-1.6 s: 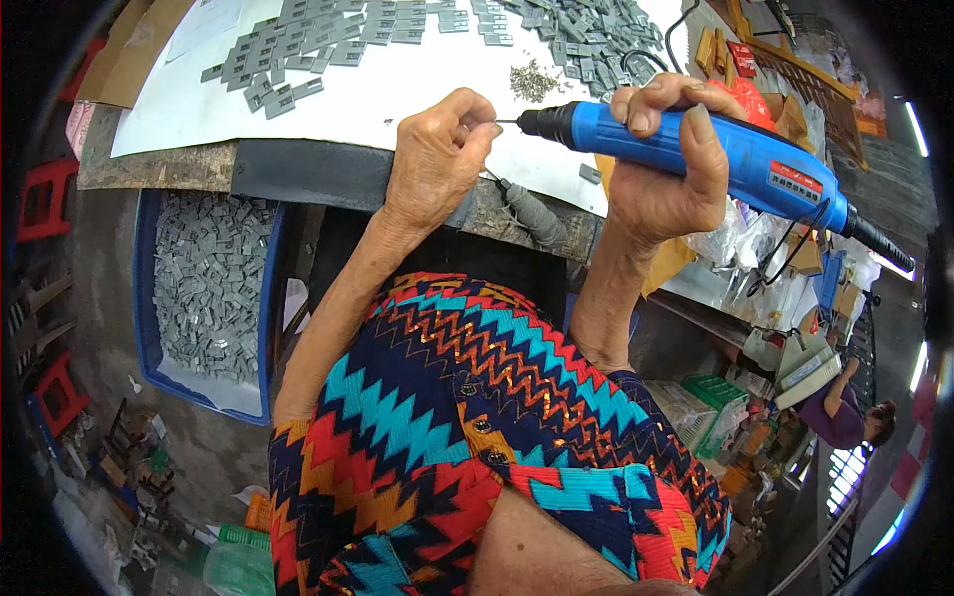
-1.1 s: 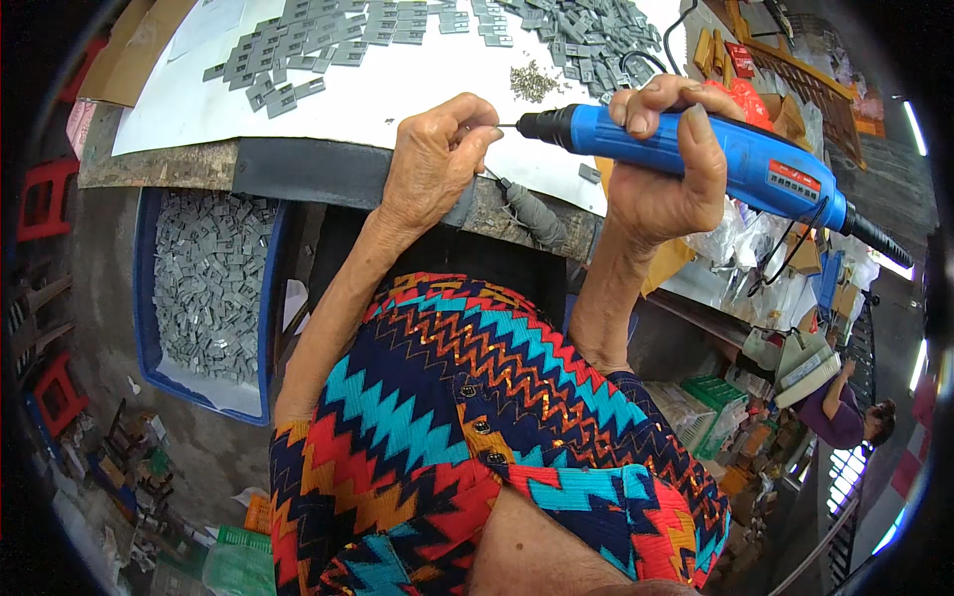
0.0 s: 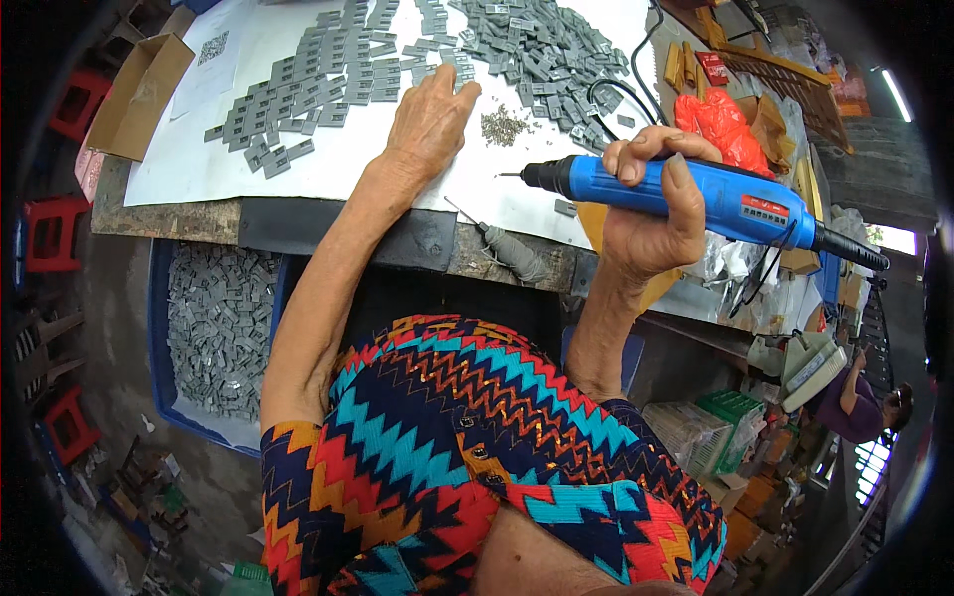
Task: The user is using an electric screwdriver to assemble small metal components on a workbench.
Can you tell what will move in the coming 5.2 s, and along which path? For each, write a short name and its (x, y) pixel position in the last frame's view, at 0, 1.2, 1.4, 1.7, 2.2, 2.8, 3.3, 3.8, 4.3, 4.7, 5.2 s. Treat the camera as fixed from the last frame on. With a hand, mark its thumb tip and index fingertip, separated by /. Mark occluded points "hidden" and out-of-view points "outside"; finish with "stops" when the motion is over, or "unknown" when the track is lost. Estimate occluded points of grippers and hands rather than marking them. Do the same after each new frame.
blue electric screwdriver: (698, 200) (629, 90) (604, 76) (569, 66) (557, 61) (558, 70) (539, 53) (534, 60) (626, 120) (691, 185) (662, 147)
small grey plate: (464, 79) (436, 147) (437, 147) (437, 148) (439, 147) (439, 147) (441, 148) (439, 147) (440, 144) (418, 146) hidden
left hand: (448, 108)/(476, 88) (430, 147)/(432, 136) (432, 149)/(432, 137) (434, 148)/(431, 138) (436, 146)/(434, 137) (437, 147)/(435, 135) (435, 150)/(431, 137) (438, 148)/(433, 133) (439, 149)/(430, 142) (417, 156)/(421, 131) (226, 294)/(221, 287)
right hand: (673, 168)/(689, 136) (560, 67)/(554, 45) (535, 58)/(529, 40) (492, 49)/(509, 21) (474, 54)/(488, 29) (461, 63)/(484, 39) (437, 71)/(463, 46) (432, 86)/(454, 54) (525, 100)/(534, 57) (639, 154)/(658, 122) (597, 115)/(607, 92)

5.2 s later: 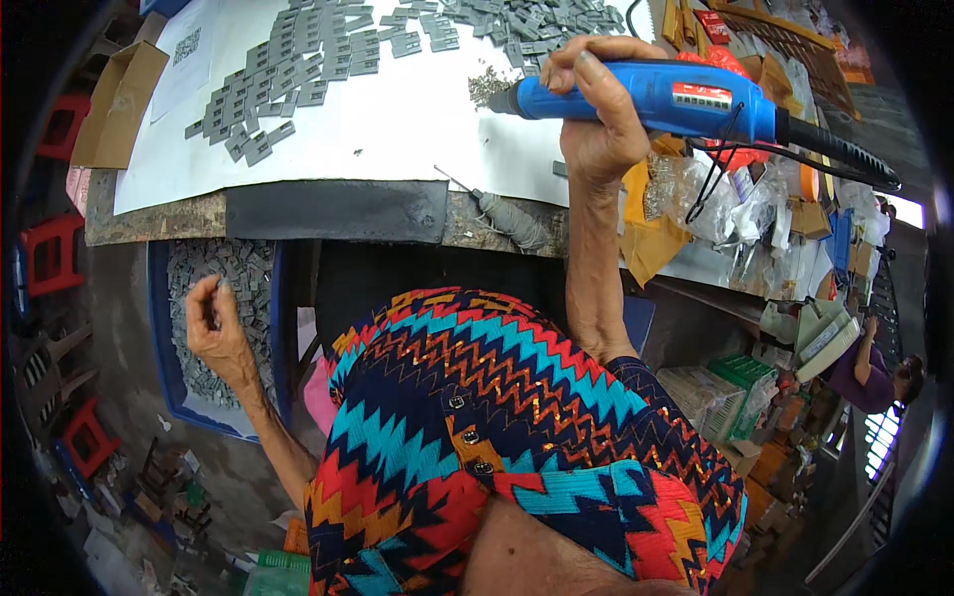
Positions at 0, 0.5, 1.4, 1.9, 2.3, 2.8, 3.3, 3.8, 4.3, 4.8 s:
blue electric screwdriver: (663, 100) (662, 105) (660, 138) (660, 136) (666, 136) (669, 137) (661, 132) (675, 135) (700, 154) (698, 150)
small grey plate: (405, 49) (405, 49) (405, 49) (405, 49) (405, 49) (405, 49) (405, 49) (405, 49) (404, 41) (416, 68)
left hand: (221, 286)/(215, 280) (205, 319)/(200, 311) (454, 143)/(448, 133) (452, 145)/(448, 138) (443, 139)/(447, 135) (429, 136)/(439, 135) (430, 137)/(443, 134) (419, 135)/(439, 133) (404, 69)/(414, 50) (409, 79)/(412, 59)
right hand: (590, 68)/(599, 43) (595, 71)/(610, 47) (639, 108)/(658, 64) (644, 109)/(656, 61) (650, 109)/(666, 63) (657, 109)/(670, 58) (632, 94)/(649, 42) (650, 104)/(667, 48) (681, 129)/(696, 83) (669, 120)/(691, 77)

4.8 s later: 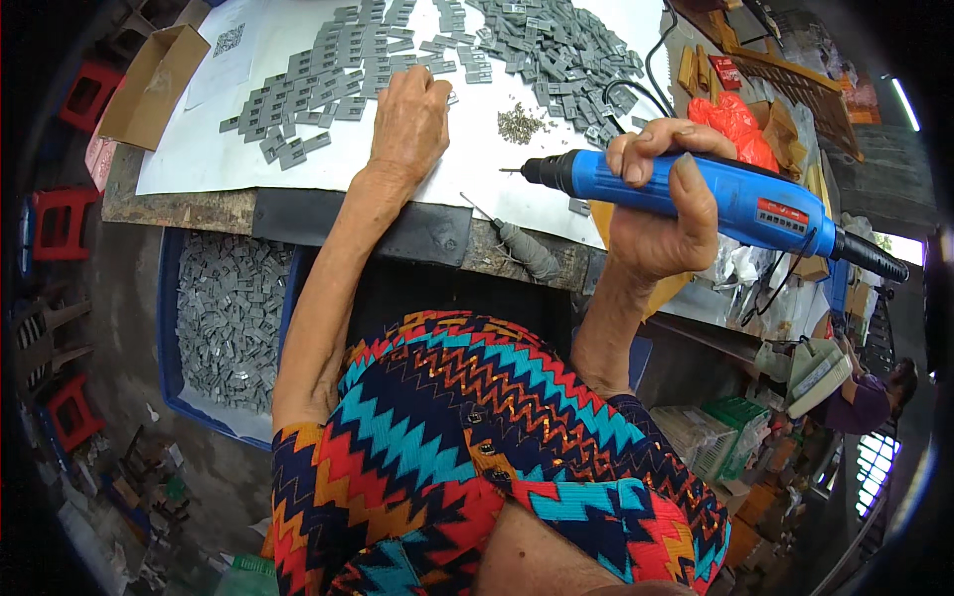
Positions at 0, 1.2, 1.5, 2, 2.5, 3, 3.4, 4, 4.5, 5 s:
blue electric screwdriver: (704, 197) (583, 68) (576, 68) (569, 63) (558, 61) (551, 65) (591, 109) (697, 194) (714, 188) (696, 169)
small grey plate: (449, 97) (458, 157) (460, 157) (460, 156) (459, 158) (458, 159) (461, 160) (440, 152) hidden hidden
left hand: (441, 107)/(446, 88) (449, 158)/(446, 148) (449, 160)/(447, 150) (450, 159)/(448, 149) (446, 163)/(447, 150) (452, 163)/(445, 154) (455, 162)/(451, 143) (438, 155)/(439, 138) (214, 301)/(210, 289) (219, 285)/(216, 271)
right hand: (680, 169)/(702, 131) (492, 61)/(514, 37) (487, 63)/(510, 38) (478, 65)/(499, 41) (460, 73)/(474, 49) (448, 97)/(452, 79) (486, 118)/(493, 84) (643, 160)/(670, 127) (668, 150)/(684, 126) (643, 129)/(655, 111)

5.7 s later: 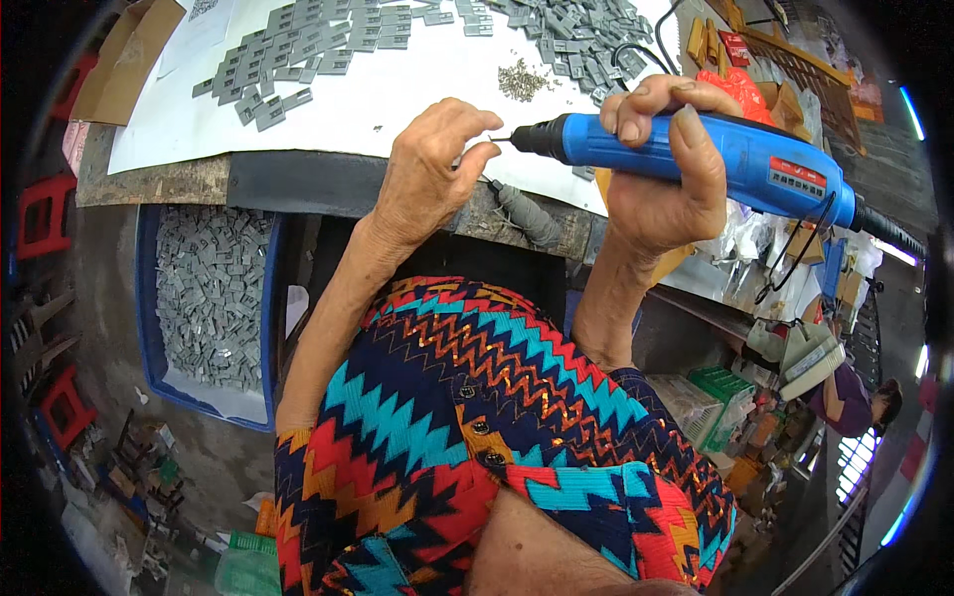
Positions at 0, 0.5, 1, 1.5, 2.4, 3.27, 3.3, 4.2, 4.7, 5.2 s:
blue electric screwdriver: (713, 161) (703, 145) (706, 137) (702, 125) (695, 134) (696, 143) (697, 143) (694, 116) (691, 98) (613, 21)
small grey plate: (297, 100) (297, 100) (297, 100) (297, 100) (297, 100) (329, 92) (329, 91) (395, 93) (445, 108) (452, 113)
left hand: (490, 150)/(501, 125) (484, 142)/(481, 133) (484, 145)/(484, 135) (469, 146)/(467, 121) (276, 118)/(271, 97) (322, 106)/(319, 81) (324, 106)/(321, 81) (394, 100)/(390, 82) (436, 110)/(438, 100) (440, 111)/(445, 99)
right hand: (684, 121)/(699, 87) (685, 112)/(699, 74) (702, 108)/(698, 69) (704, 97)/(707, 64) (684, 112)/(681, 70) (682, 119)/(686, 80) (681, 119)/(686, 81) unknown

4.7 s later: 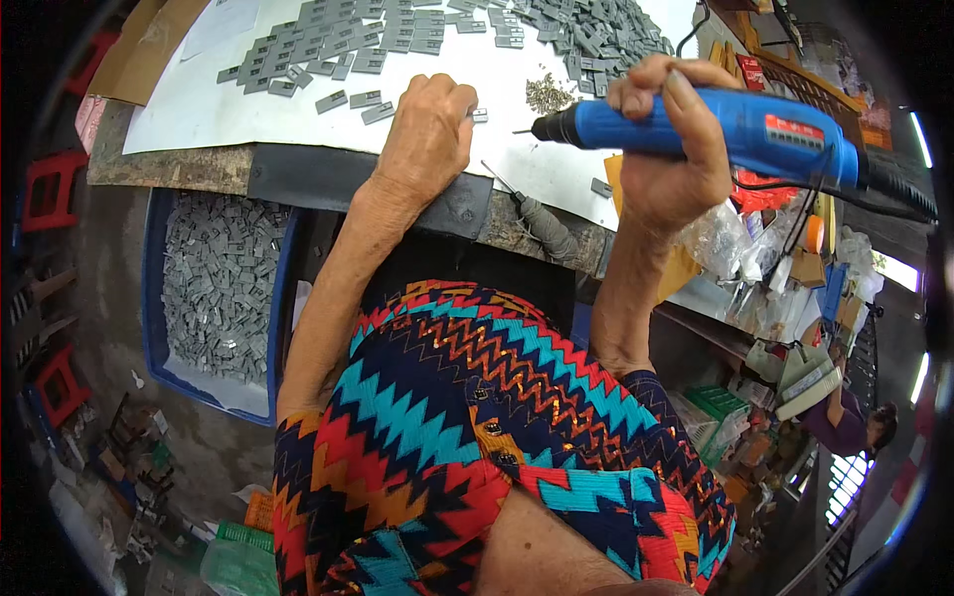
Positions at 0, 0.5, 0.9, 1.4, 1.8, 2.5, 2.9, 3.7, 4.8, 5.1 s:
blue electric screwdriver: (718, 131) (655, 52) (641, 44) (644, 42) (626, 29) (620, 46) (618, 43) (763, 186) (743, 180) (733, 160)
small grey plate: (474, 116) (481, 121) (485, 122) (493, 122) (491, 121) (485, 123) (488, 124) (476, 116) (326, 155) hidden
left hand: (464, 117)/(468, 107) (469, 118)/(474, 107) (474, 119)/(478, 107) (480, 119)/(485, 107) (477, 120)/(481, 105) (470, 120)/(473, 108) (473, 122)/(471, 110) (476, 121)/(472, 110) (322, 164)/(318, 145) (206, 268)/(200, 256)
right hand: (682, 95)/(678, 60) (574, 20)/(591, 2) (555, 15)/outside (558, 16)/outside (530, 20)/outside (498, 41)/(523, 13) (510, 49)/(510, 44) (719, 149)/(747, 110) (710, 134)/(717, 119) (698, 119)/(708, 97)

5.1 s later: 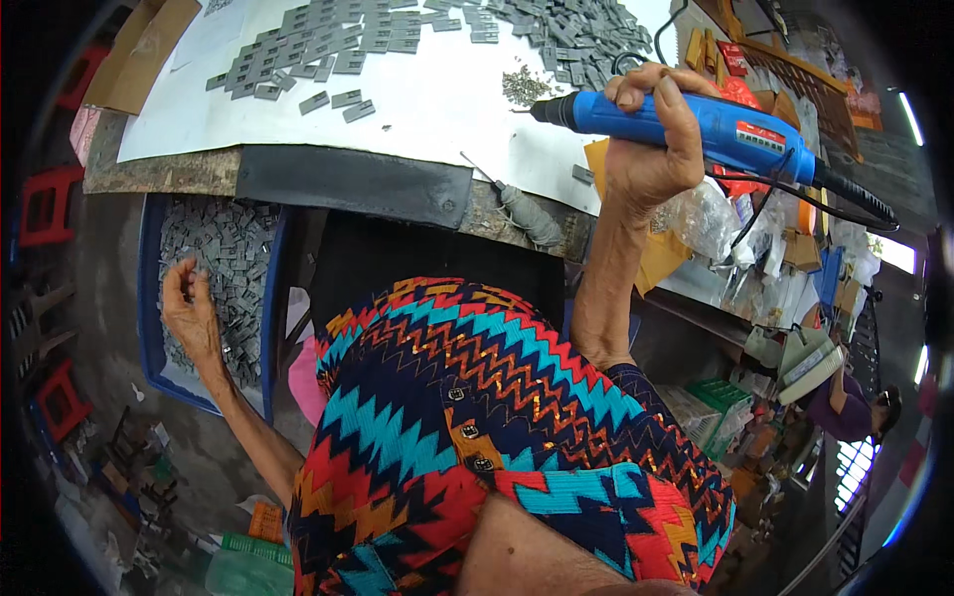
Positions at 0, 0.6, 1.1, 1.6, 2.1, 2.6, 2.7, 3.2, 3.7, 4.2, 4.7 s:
blue electric screwdriver: (707, 131) (698, 135) (694, 128) (687, 126) (696, 127) (697, 128) (697, 128) (696, 126) stops
left hand: (198, 271)/(192, 260) (475, 125)/(478, 99) (482, 119)/(478, 109) (484, 115)/(486, 103) (492, 114)/(487, 96) (493, 112)/(486, 103) (492, 112)/(485, 103) (491, 114)/(484, 105) (493, 118)/(492, 111) (490, 118)/(489, 113) (482, 117)/(479, 103)
right hand: (667, 93)/(676, 71) (685, 103)/(695, 69) (679, 96)/(688, 65) (672, 94)/(683, 63) (683, 97)/(693, 67) unknown

